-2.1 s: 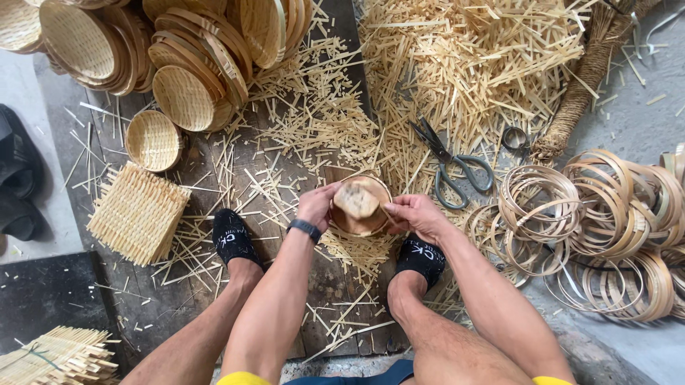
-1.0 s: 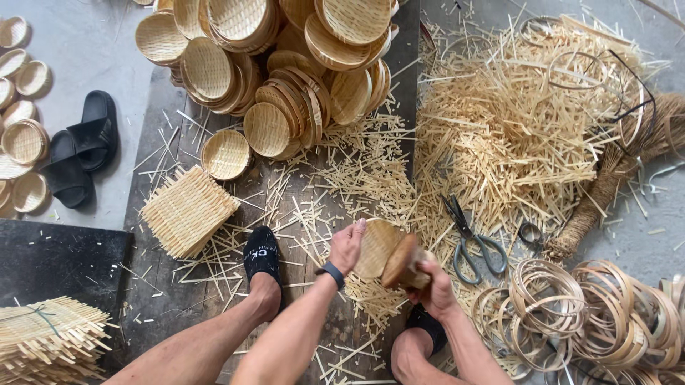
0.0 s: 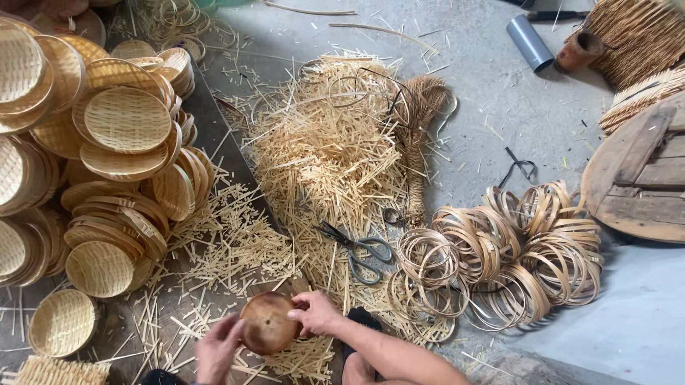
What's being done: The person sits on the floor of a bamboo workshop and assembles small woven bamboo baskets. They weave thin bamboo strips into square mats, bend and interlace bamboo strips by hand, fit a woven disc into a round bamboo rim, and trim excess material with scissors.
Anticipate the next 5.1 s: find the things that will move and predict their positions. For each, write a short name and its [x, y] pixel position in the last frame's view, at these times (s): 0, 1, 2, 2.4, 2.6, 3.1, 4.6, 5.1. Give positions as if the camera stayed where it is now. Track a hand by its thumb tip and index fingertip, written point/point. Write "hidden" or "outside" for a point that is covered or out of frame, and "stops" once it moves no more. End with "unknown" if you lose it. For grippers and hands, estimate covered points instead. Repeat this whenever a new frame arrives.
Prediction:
square woven bamboo mat: [62, 373] [87, 381] [264, 302] stops
thin bamboo rim ring: [428, 257] [428, 257] [428, 257] [428, 257] [427, 252] [432, 234] [232, 257] [255, 286]
left hand: [235, 316]/[229, 308] [82, 321]/[62, 297] [252, 319]/[243, 315] [250, 325]/[240, 322] [239, 328]/[211, 326] [289, 299]/[280, 282] [163, 279]/[182, 280] [199, 267]/[199, 278]
right hand: [288, 310]/[287, 301] [303, 282]/[299, 286] [296, 291]/[302, 277] [303, 290]/[310, 272] [406, 256]/[422, 252] [421, 253]/[420, 249] [266, 225]/[251, 248] [255, 246]/[275, 266]

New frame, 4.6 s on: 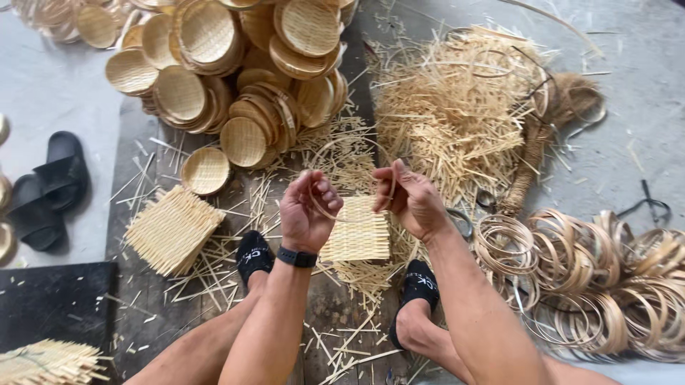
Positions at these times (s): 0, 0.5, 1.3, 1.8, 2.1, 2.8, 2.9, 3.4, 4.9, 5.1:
thin bamboo rim ring: [351, 180] [354, 213] [353, 237] [349, 237] [350, 243] [352, 243] [358, 245] [360, 244] [354, 237] [355, 237]
left hand: [303, 171]/[317, 178] [325, 176]/[323, 184] [329, 227]/[325, 221] [330, 227]/[325, 221] [332, 234]/[324, 229] [337, 225]/[329, 218] [351, 217]/[349, 206] [361, 207]/[361, 207] [352, 210]/[337, 201] [365, 216]/[355, 203]
right hand: [401, 159]/[380, 174] [377, 177]/[387, 199] [376, 229]/[378, 224] [376, 226]/[376, 223] [373, 233]/[376, 229] [378, 230]/[380, 234] [365, 247]/[366, 261] [362, 262]/[363, 276] [367, 191]/[368, 191] [427, 185]/[435, 193]

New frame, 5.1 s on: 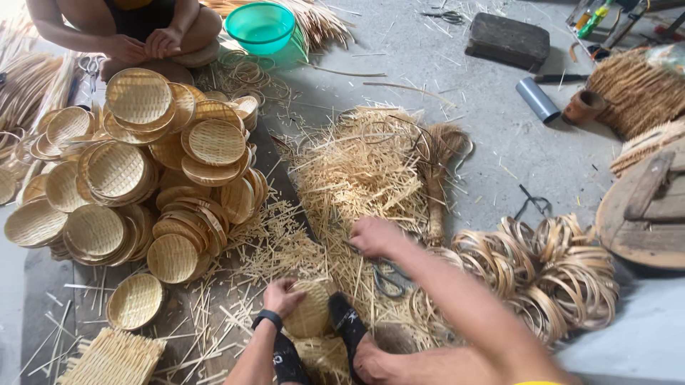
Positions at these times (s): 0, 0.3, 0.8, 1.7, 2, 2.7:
round wooden mold with knob: hidden [302, 306] [308, 312] [314, 303] [310, 302] [316, 300]
square woven bamboo mat: [307, 308] [327, 309] [332, 310] hidden hidden hidden
large metal scissors: [383, 274] [383, 274] [379, 265] [370, 300] [370, 294] [362, 292]
left hand: [308, 285]/[296, 275] [308, 330]/[306, 323] [325, 318]/[311, 290] [324, 323]/[316, 297] [325, 322]/[312, 294] [322, 320]/[313, 289]
right hand: [350, 239]/[360, 243] [388, 273]/[391, 273] [372, 292]/[389, 261] [357, 313]/[366, 326] [366, 312]/[380, 315] [376, 295]/[383, 288]

